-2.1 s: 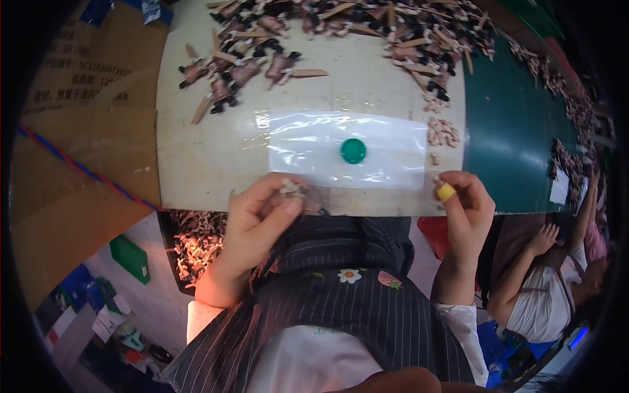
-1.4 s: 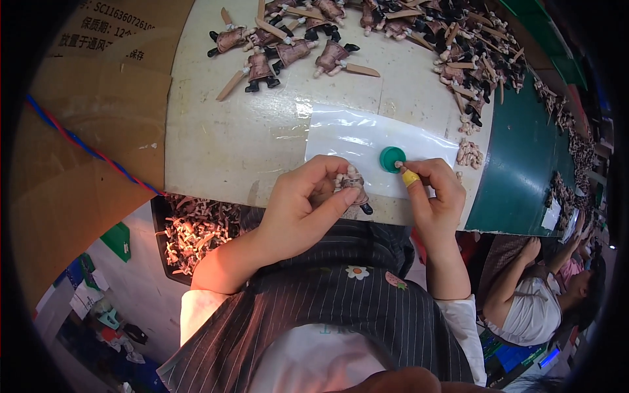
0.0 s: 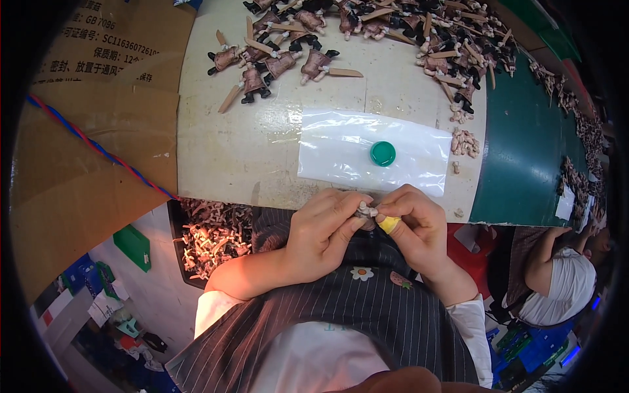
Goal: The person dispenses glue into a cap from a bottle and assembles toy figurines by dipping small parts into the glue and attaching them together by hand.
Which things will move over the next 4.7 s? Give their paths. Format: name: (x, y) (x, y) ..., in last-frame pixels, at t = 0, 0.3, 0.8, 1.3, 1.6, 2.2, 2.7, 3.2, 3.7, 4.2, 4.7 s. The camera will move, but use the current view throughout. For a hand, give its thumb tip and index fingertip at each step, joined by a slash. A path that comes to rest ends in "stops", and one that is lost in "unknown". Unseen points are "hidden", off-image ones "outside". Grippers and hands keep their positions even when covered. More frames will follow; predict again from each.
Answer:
brown toy figurine: (364, 214) (358, 219) (237, 233) hidden hidden hidden hidden hidden hidden hidden hidden
brown toy figurine: (316, 64) (316, 64) (316, 64) (324, 74) (328, 79) (249, 189) (315, 201) (355, 213) (365, 213) (364, 233) (218, 222)
small beige toy part: hidden hidden hidden (452, 170) (416, 181) (390, 157) (399, 168) (369, 207) (375, 209) (372, 231) hidden
left hand: (360, 219)/(367, 198) (355, 224)/(362, 203) (236, 239)/(232, 219) (308, 79)/(331, 50) (326, 78)/(337, 53) (265, 191)/(282, 180) (314, 208)/(326, 168) (345, 217)/(351, 192) (358, 218)/(369, 194) (355, 236)/(364, 218) (219, 237)/(205, 209)
right hand: (382, 220)/(379, 215) (375, 224)/(373, 220) (443, 183)/(446, 168) (460, 179)/(462, 169) (425, 189)/(424, 180) (406, 168)/(401, 160) (410, 179)/(407, 171) (384, 216)/(380, 205) (385, 218)/(381, 209) (377, 234)/(377, 230) (452, 180)/(458, 165)

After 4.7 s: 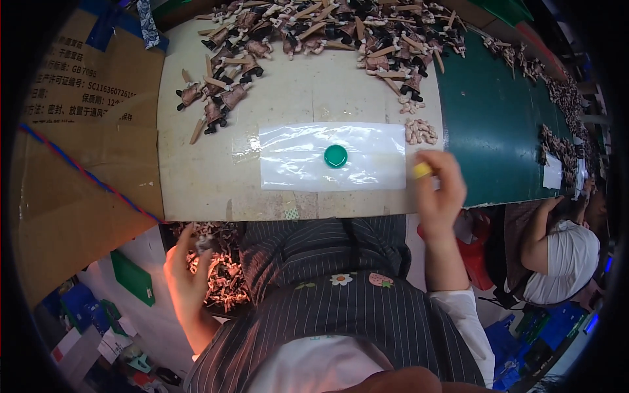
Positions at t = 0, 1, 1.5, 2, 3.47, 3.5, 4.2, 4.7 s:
brown toy figurine: (234, 96) (256, 149) (271, 182) (313, 201) (203, 238) (197, 241) hidden hidden
brown toy figurine: (212, 113) (212, 113) (212, 113) (212, 113) (212, 113) (212, 113) (213, 121) (267, 193)
small beige toy part: hidden (360, 161) (350, 162) (347, 191) hidden hidden hidden hidden
small beige toy part: hidden hidden hidden hidden hidden hidden (437, 142) (356, 160)
left hand: (207, 255)/(192, 229) (244, 95)/(245, 79) (282, 187)/(279, 161) (315, 209)/(319, 185) (207, 249)/(196, 230) (194, 253)/(181, 234) (229, 129)/(219, 114) (283, 208)/(276, 180)
right hand: (418, 171)/(419, 155) (371, 167)/(366, 159) (371, 174)/(357, 161) (358, 196)/(353, 187) (408, 169)/(407, 161) (426, 156)/(425, 150) (446, 159)/(441, 143) (369, 166)/(364, 159)

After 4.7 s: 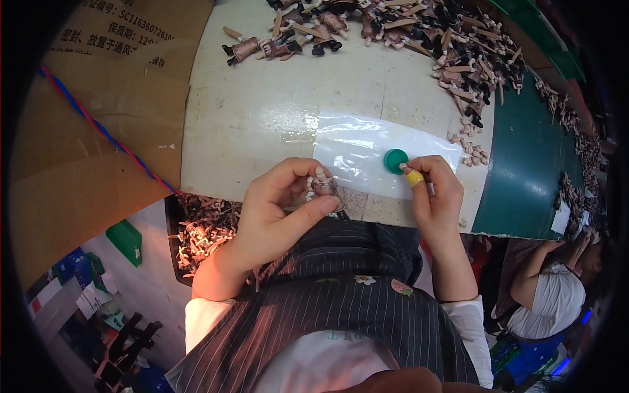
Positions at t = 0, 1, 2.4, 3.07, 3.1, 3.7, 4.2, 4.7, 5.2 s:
brown toy figurine: (324, 189) (381, 222) (363, 261) (349, 253) (350, 253) hidden hidden hidden hidden
brown toy figurine: hidden hidden hidden hidden hidden hidden (317, 46) (314, 140) (347, 182)
small beige toy part: (403, 166) (389, 216) (367, 253) hidden hidden hidden hidden hidden hidden
small beige toy part: hidden hidden hidden hidden hidden hidden (481, 166) (403, 167) (400, 164)
left hand: (330, 206)/(327, 173) (374, 230)/(382, 203) (357, 255)/(365, 243) (340, 246)/(349, 238) (339, 246)/(348, 237) (250, 185)/(241, 155) (331, 52)/(308, 40) (309, 143)/(308, 101) (341, 187)/(340, 164)
right hand: (415, 175)/(412, 167) (399, 222)/(397, 216) (368, 256)/(373, 248) (350, 248)/(353, 237) (349, 248)/(351, 236) (492, 173)/(491, 164) (486, 178)/(486, 168) (418, 179)/(413, 167) (417, 181)/(411, 165)

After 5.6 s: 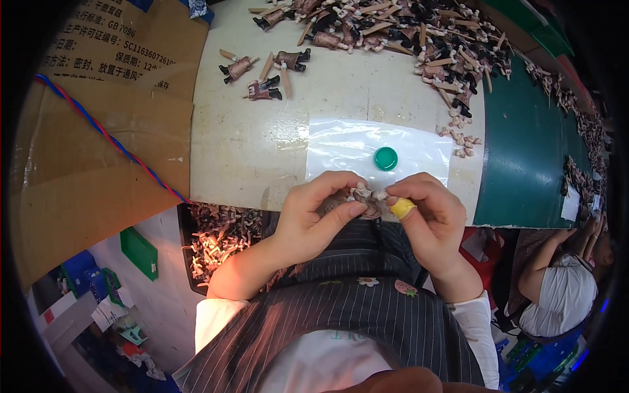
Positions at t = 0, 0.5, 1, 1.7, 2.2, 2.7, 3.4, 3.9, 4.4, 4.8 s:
brown toy figurine: (364, 199) (374, 215) (366, 217) hidden hidden hidden hidden hidden hidden hidden
brown toy figurine: (261, 90) (261, 90) (261, 90) (261, 90) (249, 101) (278, 181) (352, 198) (373, 214) (378, 220) (387, 232)
small beige toy part: (381, 196) (382, 213) (374, 215) hidden hidden hidden hidden hidden hidden hidden
small beige toy part: hidden hidden hidden hidden (454, 167) (394, 162) (396, 183) (380, 209) (386, 219) (392, 232)
left hand: (357, 205)/(361, 184) (367, 223)/(375, 199) (363, 223)/(368, 201) (261, 157)/(253, 132) (263, 103)/(243, 98) (279, 201)/(282, 165) (342, 201)/(347, 181) (362, 218)/(370, 196) (370, 228)/(378, 202) (379, 240)/(390, 214)
right hand: (399, 203)/(392, 194) (395, 222)/(389, 214) (385, 225)/(381, 216) (474, 165)/(470, 151) (462, 179)/(461, 168) (411, 173)/(405, 163) (410, 192)/(405, 181) (394, 217)/(389, 207) (403, 226)/(398, 214) (402, 238)/(398, 235)

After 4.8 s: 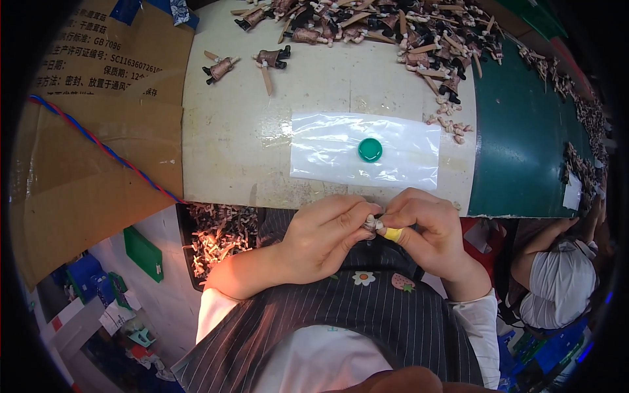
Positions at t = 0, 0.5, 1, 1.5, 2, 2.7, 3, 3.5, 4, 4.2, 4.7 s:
brown toy figurine: (371, 225) (368, 226) (367, 236) (370, 259) (337, 245) hidden hidden hidden hidden hidden hidden
brown toy figurine: (271, 58) (271, 58) (271, 58) (271, 58) (271, 58) (271, 58) (275, 57) (287, 180) (325, 190) (344, 196) (352, 199)
small beige toy part: hidden hidden hidden hidden hidden hidden (428, 158) (381, 155) (390, 158) (373, 187) (363, 198)
left hand: (366, 233)/(375, 207) (363, 233)/(372, 207) (366, 241)/(373, 221) (366, 260)/(373, 239) (336, 251)/(338, 229) (255, 105)/(236, 89) (289, 60)/(259, 50) (295, 190)/(287, 146) (327, 195)/(331, 172) (341, 202)/(348, 179) (351, 208)/(354, 182)
right hand: (389, 231)/(385, 228) (383, 226)/(386, 226) (376, 232)/(384, 247) (377, 257)/(388, 262) (347, 245)/(364, 251) (465, 142)/(469, 141) (437, 161)/(441, 155) (399, 168)/(391, 154) (405, 172)/(398, 158) (387, 196)/(381, 186) (378, 208)/(369, 197)

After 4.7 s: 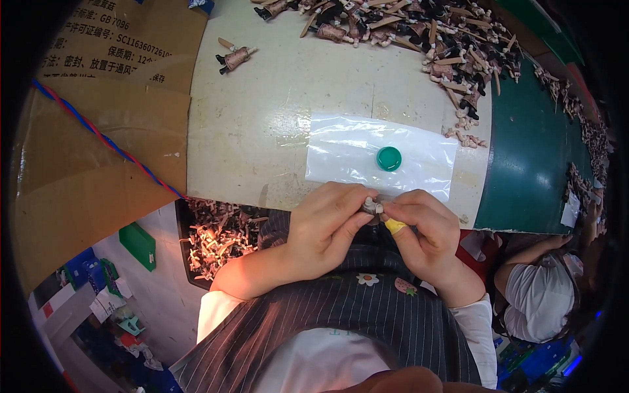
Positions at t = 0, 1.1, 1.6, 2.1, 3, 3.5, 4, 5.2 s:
brown toy figurine: (371, 209) (263, 224) (261, 217) (228, 245) (362, 274) (324, 265) hidden hidden
brown toy figurine: (235, 59) (235, 59) (235, 59) (235, 59) (235, 59) (235, 59) (235, 59) (329, 191)
left hand: (366, 217)/(372, 191) (262, 223)/(258, 207) (268, 229)/(266, 223) (227, 245)/(221, 234) (355, 272)/(357, 263) (317, 267)/(321, 254) (257, 227)/(256, 219) (331, 191)/(335, 157)
right hand: (393, 218)/(386, 207) (411, 207)/(412, 196) (498, 148)/(496, 145) (483, 159)/(482, 162) (370, 270)/(349, 246) (360, 260)/(347, 245) (486, 143)/(489, 152) (410, 168)/(407, 161)

